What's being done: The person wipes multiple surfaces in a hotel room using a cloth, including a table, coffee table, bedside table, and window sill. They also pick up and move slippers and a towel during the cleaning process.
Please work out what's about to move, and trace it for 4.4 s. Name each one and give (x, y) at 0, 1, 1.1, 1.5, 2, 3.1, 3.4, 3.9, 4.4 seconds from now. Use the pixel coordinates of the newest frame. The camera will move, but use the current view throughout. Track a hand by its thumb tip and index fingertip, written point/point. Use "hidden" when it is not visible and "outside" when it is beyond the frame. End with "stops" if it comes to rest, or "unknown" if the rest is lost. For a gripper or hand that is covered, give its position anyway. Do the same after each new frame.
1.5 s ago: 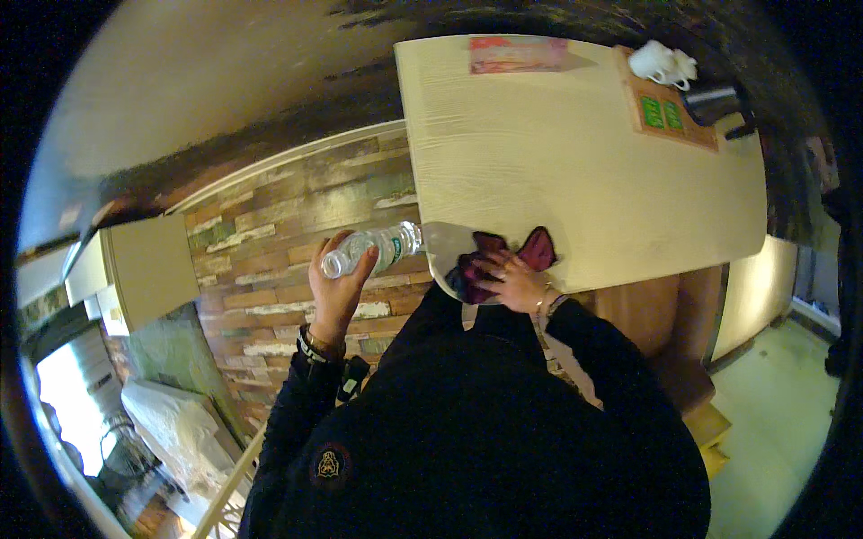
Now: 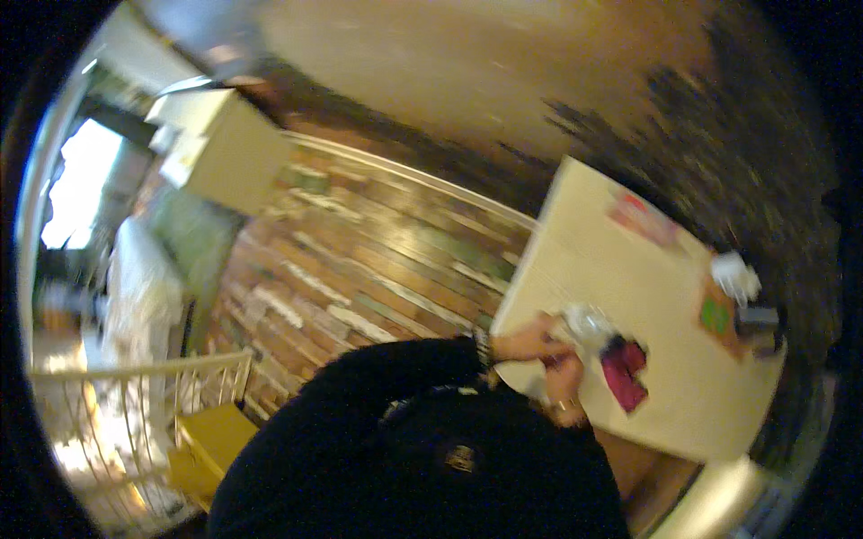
clear plastic water bottle: (583, 325) (606, 333) (606, 331) (609, 333) (614, 331) (703, 369) (754, 374) (765, 366) (765, 366)
magenta cleaning cloth: (624, 372) (624, 372) (624, 372) (624, 372) (624, 372) (624, 372) (629, 359) (625, 360) (548, 359)
left hand: (568, 355)/(570, 318) (600, 345)/(612, 309) (600, 344)/(611, 307) (604, 345)/(617, 307) (605, 346)/(615, 308) (570, 353)/(589, 314) (590, 370)/(619, 336) (594, 367)/(600, 338) (518, 378)/(517, 353)
right hand: (549, 348)/(545, 339) (625, 326)/(626, 315) (620, 326)/(626, 315) (603, 332)/(623, 312) (614, 322)/(627, 317) (699, 363)/(708, 366) (759, 362)/(765, 369) (705, 369)/(724, 357) (533, 380)/(533, 350)

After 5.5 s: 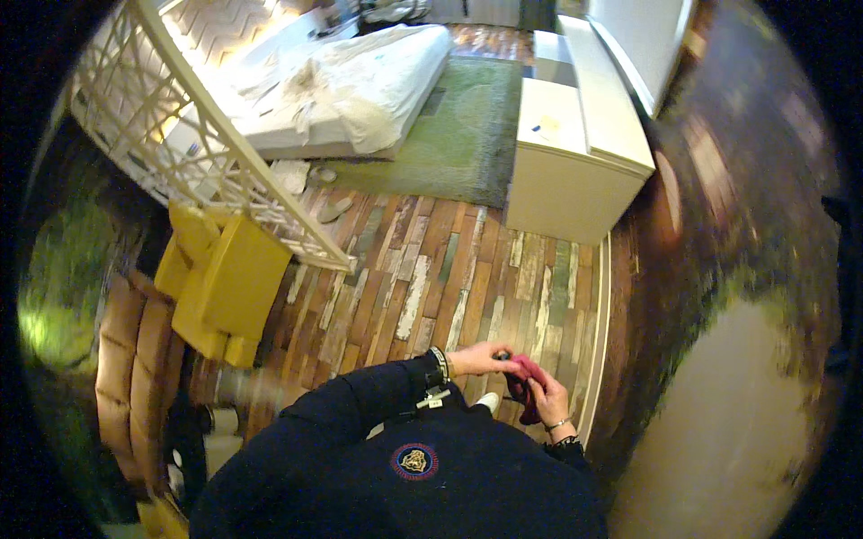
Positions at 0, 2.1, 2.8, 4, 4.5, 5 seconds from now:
magenta cleaning cloth: (525, 381) (560, 94) (528, 152) (489, 250) (414, 332) (380, 392)
clear glass ashtray: (547, 128) (553, 95) (533, 97) (512, 377) (451, 503) outside
left hand: (518, 368)/(517, 356) (549, 159)/(527, 142) (535, 168)/(504, 158) (508, 384)/(490, 429) (472, 475)/(465, 519) outside
right hand: (530, 379)/(533, 367) (558, 106)/(559, 105) (544, 167)/(534, 166) (477, 256)/(477, 255) (410, 335)/(407, 337) (376, 394)/(372, 393)

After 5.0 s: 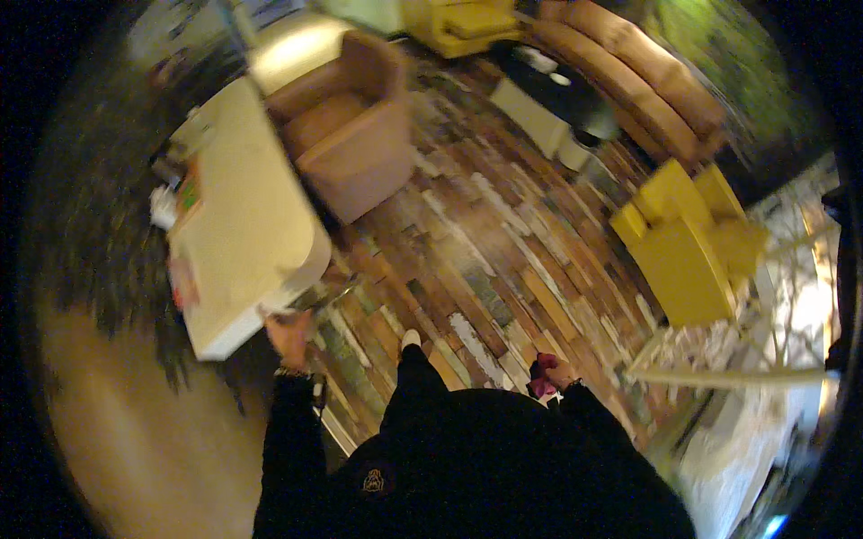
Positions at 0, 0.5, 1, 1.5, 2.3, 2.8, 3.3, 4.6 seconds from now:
magenta cleaning cloth: (542, 377) (504, 365) (521, 431) (531, 517) (681, 471) (713, 413) (702, 400) (719, 389)
clear glass ashtray: (283, 315) (223, 291) hidden hidden hidden hidden hidden hidden
gray slipper: (677, 381) (677, 381) (677, 381) (677, 381) (677, 381) (677, 381) (677, 381) (716, 364)
left hand: (306, 313)/(271, 300) (240, 283)/(223, 282) (326, 286)/(313, 273) (537, 348)/(537, 339) (690, 474)/(684, 461) (711, 412)/(709, 416) (704, 405)/(699, 398) (718, 396)/(721, 380)
right hand: (541, 369)/(542, 361) (506, 368)/(509, 354) (522, 429)/(527, 419) (542, 521)/(542, 519) (678, 478)/(679, 475) (715, 424)/(713, 422) (687, 399)/(683, 399) (711, 371)/(706, 371)

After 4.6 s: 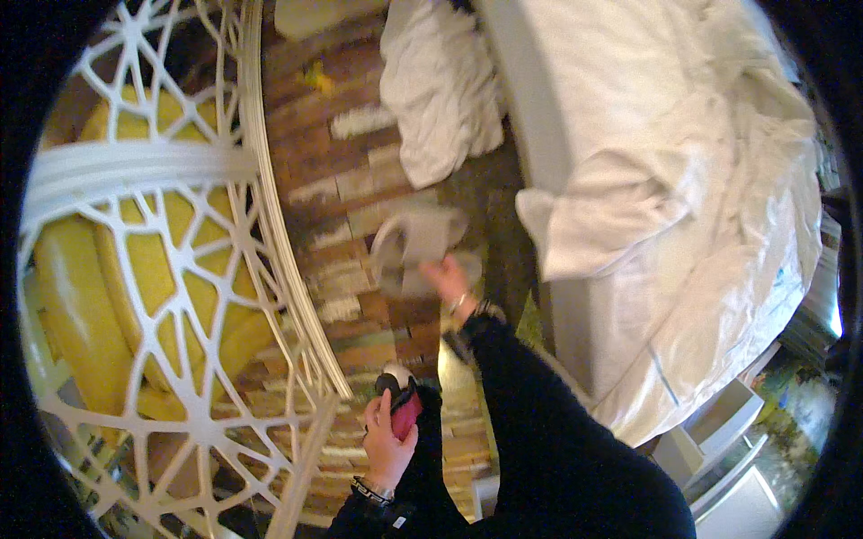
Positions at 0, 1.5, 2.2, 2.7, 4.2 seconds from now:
magenta cleaning cloth: (402, 407) (343, 177) (400, 158) (419, 144) (344, 215)
gray slipper: (419, 234) (326, 75) (365, 86) (386, 68) (324, 141)
gray slipper: (434, 274) (423, 81) (450, 103) (467, 91) (396, 150)
white tissue: hidden outside outside (382, 96) (312, 189)
black remote control: outside outside outside outside (337, 185)
left hand: (411, 428)/(380, 394) (315, 143)/(316, 142) (355, 106)/(378, 125) (391, 105)/(391, 112) (328, 184)/(330, 189)
right hand: (422, 264)/(427, 256) (353, 77)/(357, 85) outside outside (386, 98)/(393, 97)

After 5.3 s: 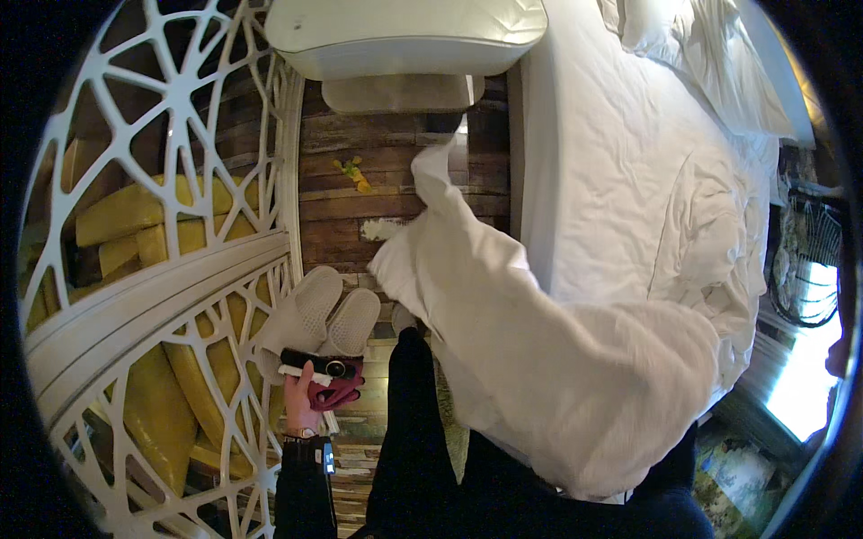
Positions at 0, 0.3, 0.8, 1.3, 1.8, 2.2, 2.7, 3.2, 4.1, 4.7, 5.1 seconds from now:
magenta cleaning cloth: (336, 389) (342, 391) (362, 386) (358, 354) (354, 341) (359, 358) (317, 389) (328, 389) (266, 509) outside outside
gray slipper: (297, 319) (301, 321) (325, 340) (325, 316) (330, 278) (338, 301) (285, 320) (317, 307) outside outside outside
gray slipper: (351, 325) (355, 323) (363, 331) (357, 306) (371, 269) (376, 308) (336, 329) (369, 336) (345, 535) outside outside
white towel: (539, 350) (442, 273) (319, 259) (319, 259) (319, 259) (426, 241) (421, 291) (547, 450) outside outside outside
white tissue: (305, 375) (310, 377) (336, 381) (331, 344) (321, 318) (321, 340) (267, 375) hidden hidden outside outside
black remote control: (318, 364) (323, 364) (356, 383) (381, 347) (369, 346) (357, 346) (296, 364) hidden hidden (428, 487) (402, 506)
yellow-green fruit peel: (353, 172) (353, 172) (353, 172) (334, 247) (319, 295) (331, 323) (281, 358) (301, 346) (289, 524) outside outside
left hand: (306, 365)/(305, 355) (315, 366)/(312, 355) (338, 375)/(338, 374) (337, 338)/(340, 340) (337, 315)/(341, 309) (336, 337)/(335, 335) (283, 368)/(285, 359) (296, 356)/(301, 346) (269, 532)/(291, 515) outside outside
right hand: (634, 409)/(617, 402) (531, 286)/(528, 266) (374, 187)/(373, 177) (356, 255)/(348, 246) (348, 326)/(340, 322) (442, 265)/(433, 238) (473, 348)/(468, 332) (549, 458)/(539, 425) outside outside outside

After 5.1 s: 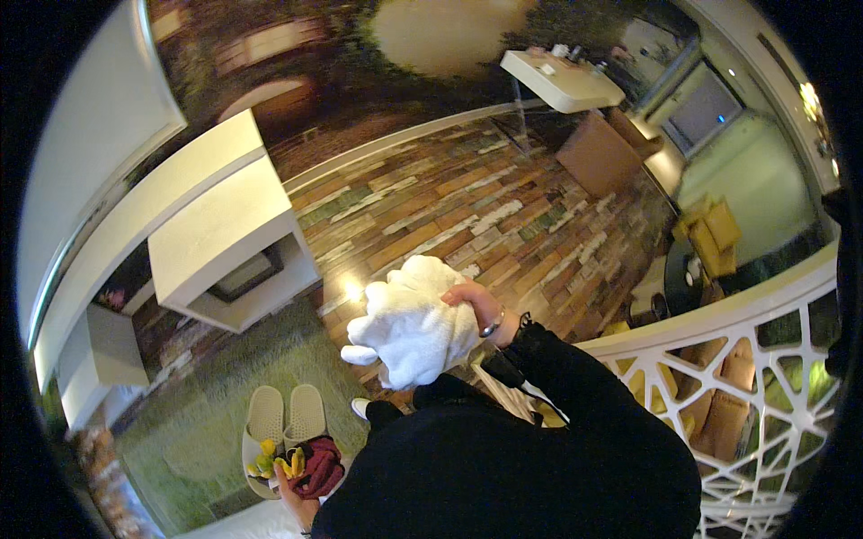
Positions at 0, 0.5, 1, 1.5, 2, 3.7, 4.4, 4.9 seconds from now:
magenta cleaning cloth: (318, 468) (356, 406) (358, 383) (314, 377) (259, 376) (112, 445) (101, 470) (93, 474)
gray slipper: (263, 434) (303, 358) (292, 375) (261, 389) (220, 399) (109, 468) (105, 490) (103, 500)
gray slipper: (306, 415) (354, 356) (335, 347) (284, 352) (235, 362) (105, 441) (99, 469) (96, 481)
white towel: (413, 321) (483, 330) (438, 212) (313, 81) (241, 137) hidden hidden hidden
white tissue: (301, 474) (303, 398) (313, 408) (282, 408) (242, 416) (115, 472) (108, 493) (100, 496)
black remote control: (313, 472) (318, 429) (326, 381) (290, 380) (241, 388) (112, 457) (104, 480) (98, 487)
yellow-green fruit peel: (275, 461) (315, 377) (310, 382) (275, 385) (233, 398) (112, 466) (106, 488) (100, 495)
left hand: (277, 466)/(290, 457) (321, 386)/(327, 387) (316, 380)/(321, 383) (277, 384)/(280, 383) (230, 395)/(235, 392) (110, 464)/(115, 465) (104, 488)/(108, 488) (98, 494)/(102, 493)
right hand: (447, 298)/(416, 283) (537, 284)/(521, 275) (408, 203)/(399, 206) (307, 190)/(306, 191) (243, 201)/(246, 202) (108, 367)/(110, 367) (108, 381)/(111, 381) (95, 416)/(97, 417)

